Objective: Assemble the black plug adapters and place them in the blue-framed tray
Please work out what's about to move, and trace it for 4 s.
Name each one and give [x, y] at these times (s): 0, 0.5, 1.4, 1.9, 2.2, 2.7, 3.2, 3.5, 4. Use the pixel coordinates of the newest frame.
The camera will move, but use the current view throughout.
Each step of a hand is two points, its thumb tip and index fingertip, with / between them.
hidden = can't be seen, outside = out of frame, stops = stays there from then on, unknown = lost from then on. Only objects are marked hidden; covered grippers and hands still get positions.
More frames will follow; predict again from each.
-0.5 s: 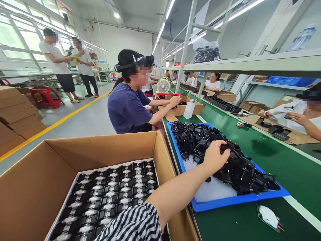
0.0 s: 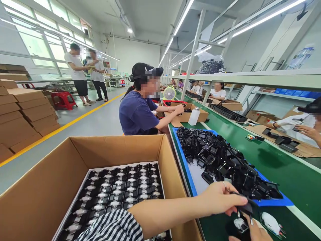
black plug adapter body: hidden outside [239, 225] [240, 225] [240, 227] [240, 227] [242, 231] [243, 234] [238, 226]
black adapter cover with prongs: [244, 206] [267, 238] [280, 225] [259, 223] [259, 223] [252, 228] [256, 230] [260, 226] [256, 226]
left hand: [249, 201]/[241, 198] [250, 218]/[253, 240] outside/[233, 202] [242, 234]/[240, 215] [239, 235]/[232, 216] [242, 238]/[242, 217] outside/[243, 218] outside/[241, 215] [251, 239]/[243, 219]

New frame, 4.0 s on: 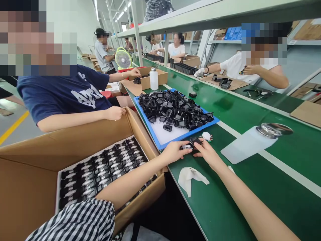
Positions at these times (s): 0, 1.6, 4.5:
black plug adapter body: [187, 147] [194, 145] [188, 152]
left hand: [191, 150]/[190, 142] [189, 154]/[185, 148] [168, 132]/[178, 132]
right hand: [193, 142]/[194, 141] [194, 146]/[190, 146] [182, 163]/[186, 144]

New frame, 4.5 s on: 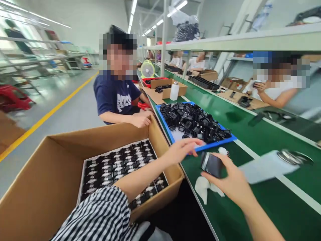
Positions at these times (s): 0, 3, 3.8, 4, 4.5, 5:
black adapter cover with prongs: [186, 136] [186, 136] [186, 136] [186, 136] [188, 137] [203, 157]
left hand: [197, 145]/[203, 146] [204, 168]/[203, 159] [191, 155]/[195, 151] [182, 139]/[186, 136] [188, 141]/[190, 138] [200, 157]/[204, 154]

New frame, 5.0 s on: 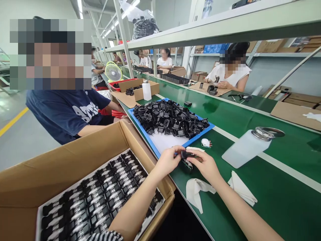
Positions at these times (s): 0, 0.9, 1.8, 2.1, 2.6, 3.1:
black adapter cover with prongs: [186, 155] [191, 161] hidden hidden hidden hidden
left hand: [183, 157]/[187, 151] [190, 169]/[188, 155] [187, 168]/[187, 160] [187, 167]/[188, 159] [187, 167]/[185, 162] [188, 168]/[188, 160]
right hand: [189, 157]/[185, 151] [190, 162]/[189, 158] [195, 163]/[191, 164] [195, 165]/[191, 162] [195, 166]/[190, 165] [194, 165]/[190, 161]

